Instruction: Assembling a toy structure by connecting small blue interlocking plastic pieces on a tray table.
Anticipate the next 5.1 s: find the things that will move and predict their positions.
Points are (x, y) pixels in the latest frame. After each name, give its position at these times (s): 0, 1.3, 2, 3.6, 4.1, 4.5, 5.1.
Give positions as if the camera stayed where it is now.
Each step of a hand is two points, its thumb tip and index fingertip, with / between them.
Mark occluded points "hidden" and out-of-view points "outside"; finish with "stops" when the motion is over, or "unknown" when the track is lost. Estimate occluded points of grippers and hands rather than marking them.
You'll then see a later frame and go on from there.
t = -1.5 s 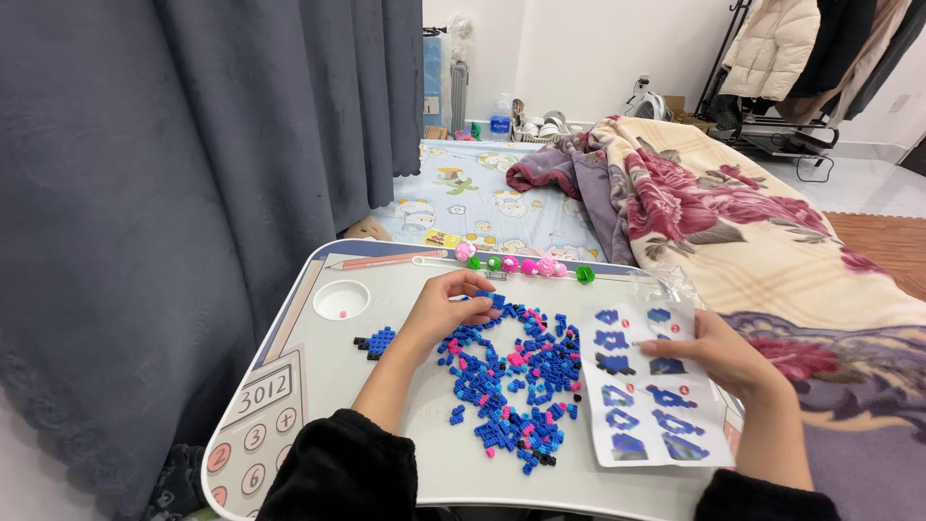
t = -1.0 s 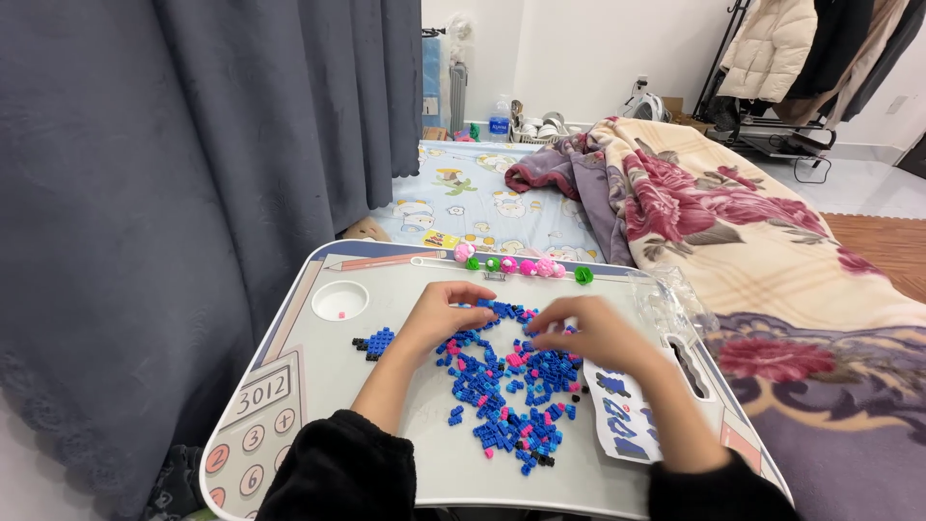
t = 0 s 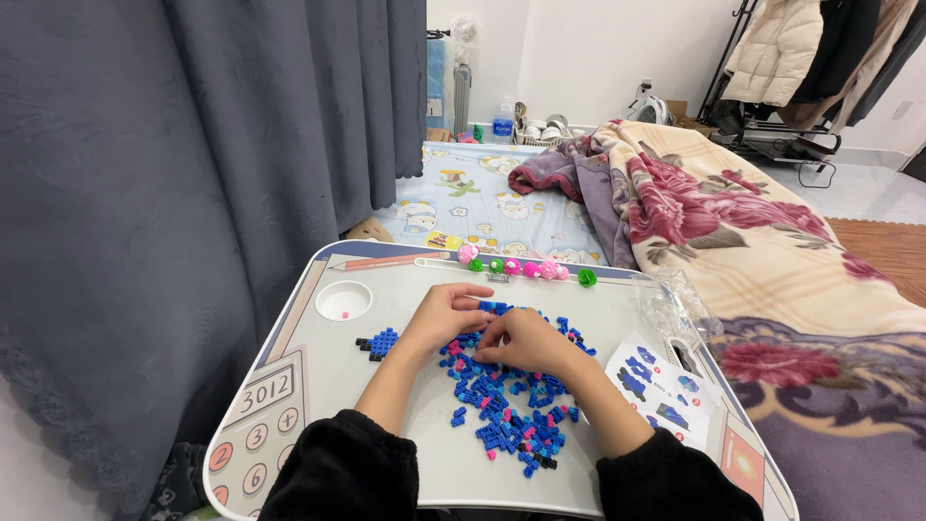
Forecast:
tiny blue brick: (476, 357) (499, 298) stops
left hand: (484, 320)/(492, 294) (503, 326)/(503, 313) (504, 319)/(502, 311) (504, 318)/(504, 311) (508, 321)/(507, 317) stops
right hand: (480, 358)/(480, 355) (497, 303)/(497, 286) (497, 302)/(496, 286) (499, 302)/(498, 287) (503, 297)/(500, 288) stops

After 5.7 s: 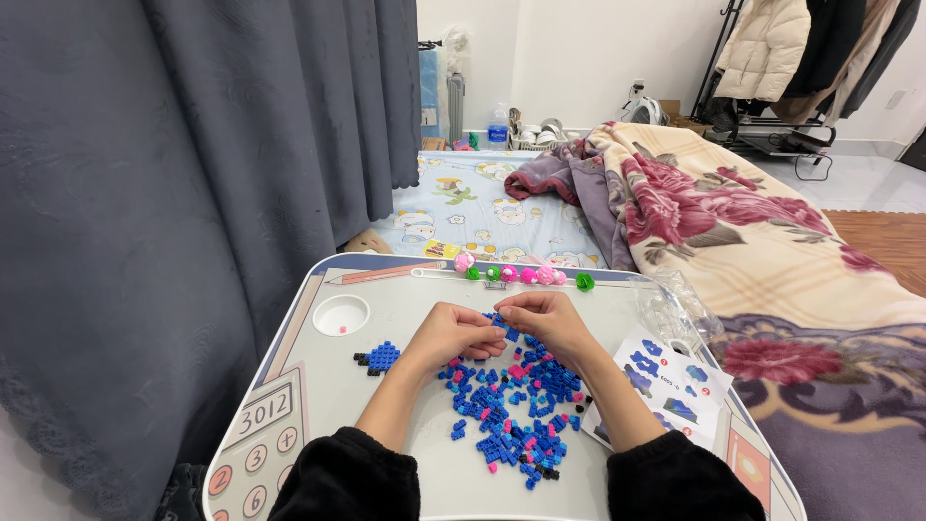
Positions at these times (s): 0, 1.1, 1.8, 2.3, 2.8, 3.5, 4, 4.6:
small blue brick assembly: (496, 318) (500, 321) (488, 308) (482, 310) (477, 308) (467, 299) (476, 307) (495, 319)
left hand: (502, 334)/(504, 334) (504, 341)/(503, 332) (490, 318)/(487, 311) (487, 318)/(488, 311) (482, 313)/(483, 312) (464, 299)/(465, 300) (478, 311)/(477, 311) (498, 334)/(500, 329)
right hand: (497, 312)/(495, 304) (499, 323)/(500, 303) (490, 355)/(487, 347) (489, 352)/(484, 340) (497, 358)/(493, 349) (473, 349)/(467, 340) (497, 325)/(495, 316) (511, 313)/(506, 302)

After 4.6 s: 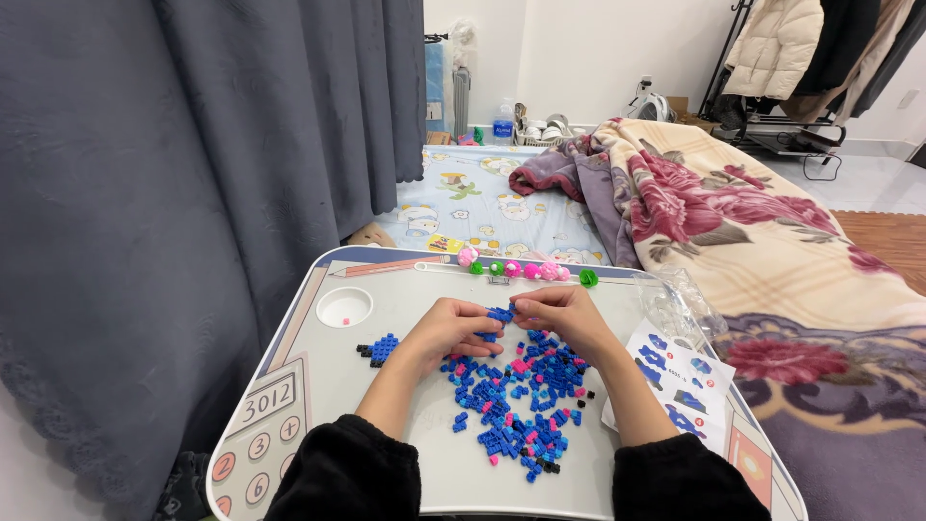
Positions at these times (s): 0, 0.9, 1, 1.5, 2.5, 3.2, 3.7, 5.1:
right hand: (515, 308)/(510, 297) (507, 312)/(501, 314) (508, 312)/(501, 315) (509, 315)/(502, 316) (509, 317)/(506, 316) (511, 313)/(508, 313) (510, 311)/(507, 309) (510, 301)/(506, 300)

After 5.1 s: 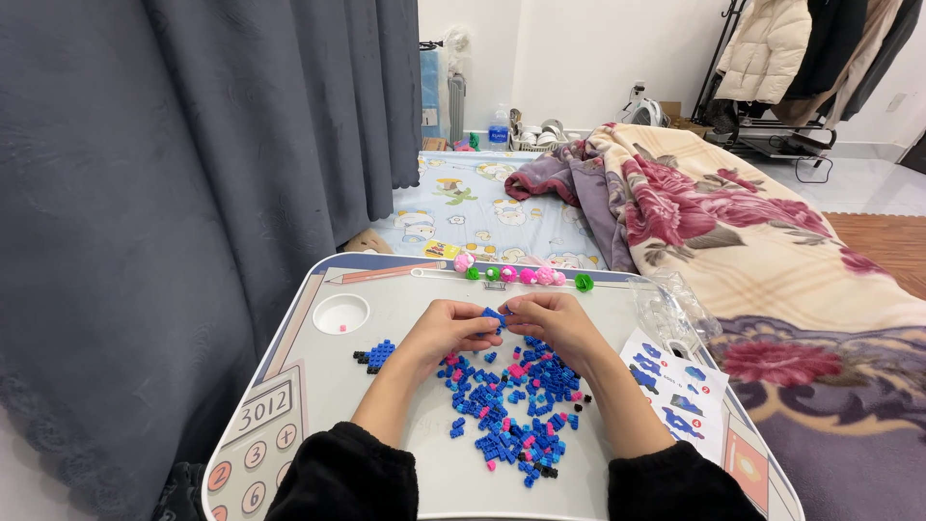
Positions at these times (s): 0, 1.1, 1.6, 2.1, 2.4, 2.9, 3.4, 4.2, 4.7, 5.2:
tiny blue brick: hidden hidden hidden hidden hidden hidden hidden (517, 351) (510, 307) (508, 311)
right hand: (506, 304)/(502, 304) (497, 312)/(493, 312) (498, 312)/(495, 312) (498, 312)/(496, 311) (498, 311)/(495, 308) (505, 319)/(502, 308) (511, 320)/(510, 317) (518, 355)/(513, 349) (513, 308)/(507, 300) (508, 305)/(502, 308)

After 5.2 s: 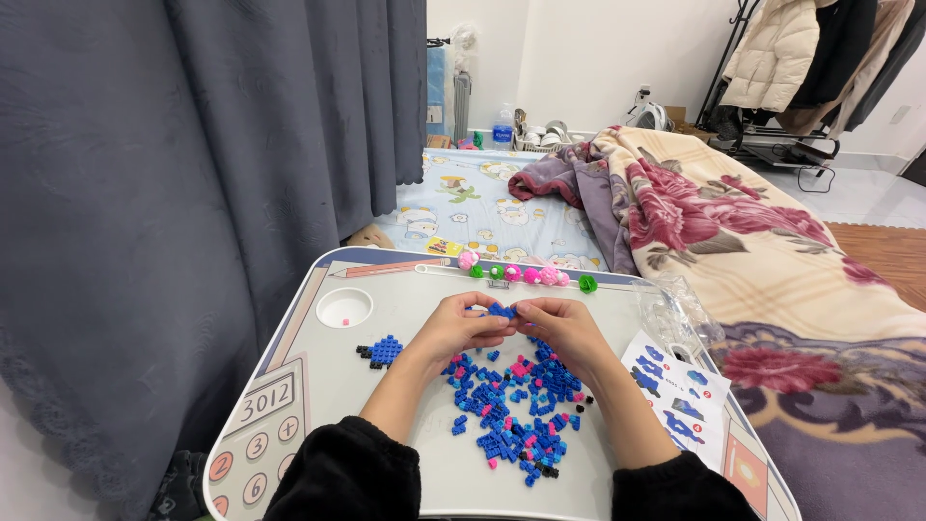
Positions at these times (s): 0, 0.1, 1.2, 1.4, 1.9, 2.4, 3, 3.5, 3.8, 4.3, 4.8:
tiny blue brick: (512, 310) (512, 309) (510, 309) (511, 308) (528, 298) (520, 302) (515, 310) (514, 310) (514, 310) (512, 310) hidden
right hand: (512, 304)/(506, 307) (513, 304)/(506, 308) (513, 305)/(508, 308) (512, 303)/(508, 304) (529, 290)/(526, 289) (522, 300)/(516, 297) (517, 307)/(509, 309) (515, 307)/(508, 309) (514, 307)/(509, 308) (515, 307)/(511, 307) (514, 314)/(509, 311)

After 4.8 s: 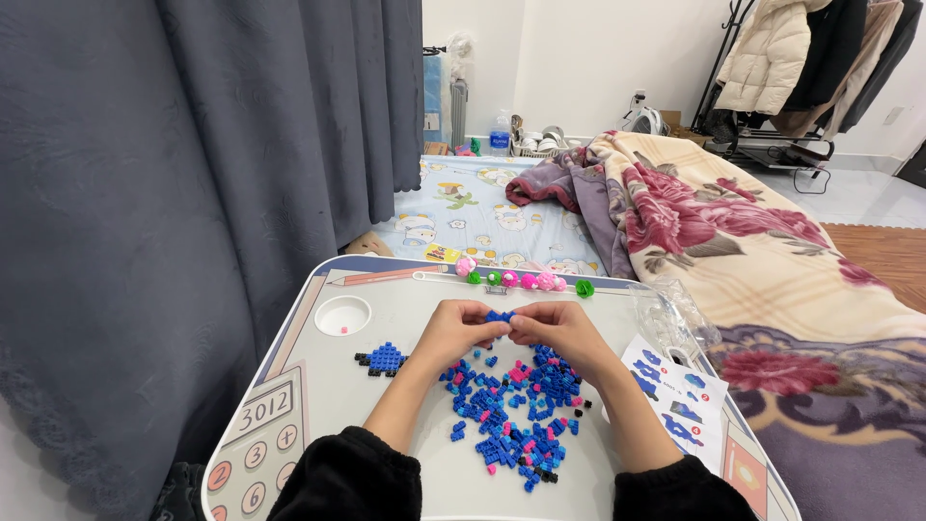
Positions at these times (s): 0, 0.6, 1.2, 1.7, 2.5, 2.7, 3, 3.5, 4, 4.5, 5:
tiny blue brick: hidden hidden (537, 370) (534, 314) (514, 317) (512, 315) (512, 313) (508, 321) stops
right hand: (511, 319)/(506, 316) (508, 334)/(508, 331) (540, 378)/(536, 368) (535, 317)/(527, 305) (516, 318)/(512, 309) (516, 314)/(514, 306) (517, 314)/(514, 303) (511, 319)/(506, 315) (507, 320)/(504, 317) stops

